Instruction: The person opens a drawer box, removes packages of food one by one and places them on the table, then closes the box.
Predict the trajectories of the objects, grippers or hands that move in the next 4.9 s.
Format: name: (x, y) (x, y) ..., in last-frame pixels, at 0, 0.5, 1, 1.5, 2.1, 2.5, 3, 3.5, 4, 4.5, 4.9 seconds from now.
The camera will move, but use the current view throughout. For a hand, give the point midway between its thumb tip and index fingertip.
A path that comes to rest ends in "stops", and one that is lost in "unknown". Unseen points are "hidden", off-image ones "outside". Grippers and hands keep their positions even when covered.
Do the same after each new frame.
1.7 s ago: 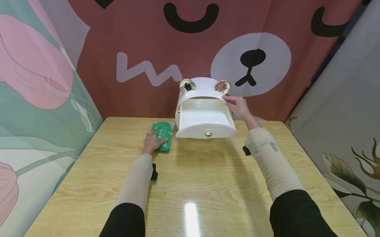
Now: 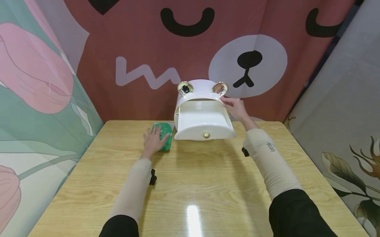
left hand: (165, 130) (163, 130) (167, 137) (175, 139) (185, 139) (191, 136) (198, 133) (204, 133) (210, 138) (209, 136) (209, 134)

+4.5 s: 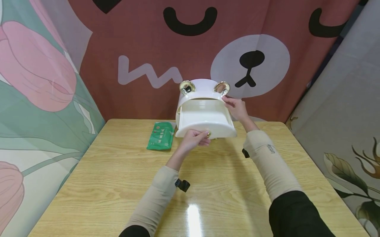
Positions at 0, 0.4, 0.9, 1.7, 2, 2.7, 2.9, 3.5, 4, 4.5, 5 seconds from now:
white arched drawer with gold knob: (206, 124) (206, 122) (206, 120) (205, 116) (205, 115) (204, 112) (204, 111) (204, 108) stops
left hand: (211, 136) (210, 133) (210, 129) (209, 123) (209, 121) (209, 116) (209, 115) (209, 112) stops

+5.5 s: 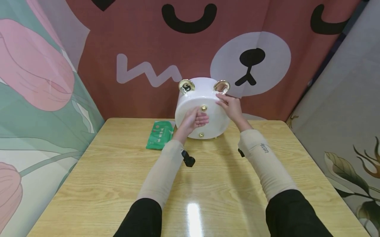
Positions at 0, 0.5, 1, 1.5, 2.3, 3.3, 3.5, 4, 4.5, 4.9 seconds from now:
left hand: (204, 110) (205, 115) (205, 120) (207, 123) stops

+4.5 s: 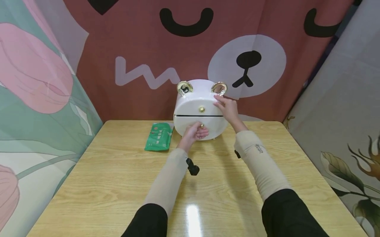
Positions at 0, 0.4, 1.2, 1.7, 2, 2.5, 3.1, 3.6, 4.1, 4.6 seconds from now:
left hand: (206, 125) (206, 127) (205, 129) (204, 131) (205, 132) (205, 135) (205, 136) (205, 138) (205, 140) (205, 142)

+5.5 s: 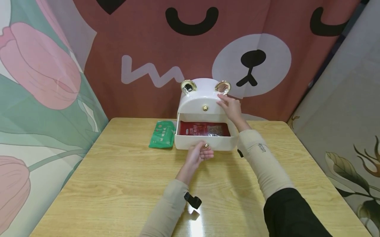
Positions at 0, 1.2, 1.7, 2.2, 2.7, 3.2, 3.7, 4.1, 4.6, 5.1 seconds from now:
left hand: (210, 144) (209, 147) (209, 148) (206, 151) (207, 151) (210, 149) (210, 140) (211, 132) (211, 124) (212, 126)

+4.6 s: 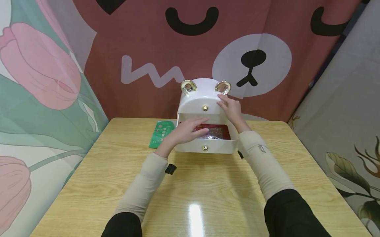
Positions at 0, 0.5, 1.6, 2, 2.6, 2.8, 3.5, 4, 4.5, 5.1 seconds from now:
left hand: (211, 125) (212, 127) (210, 131) (209, 129) (210, 129) (210, 128) (211, 128) (210, 127) (210, 131) (210, 134)

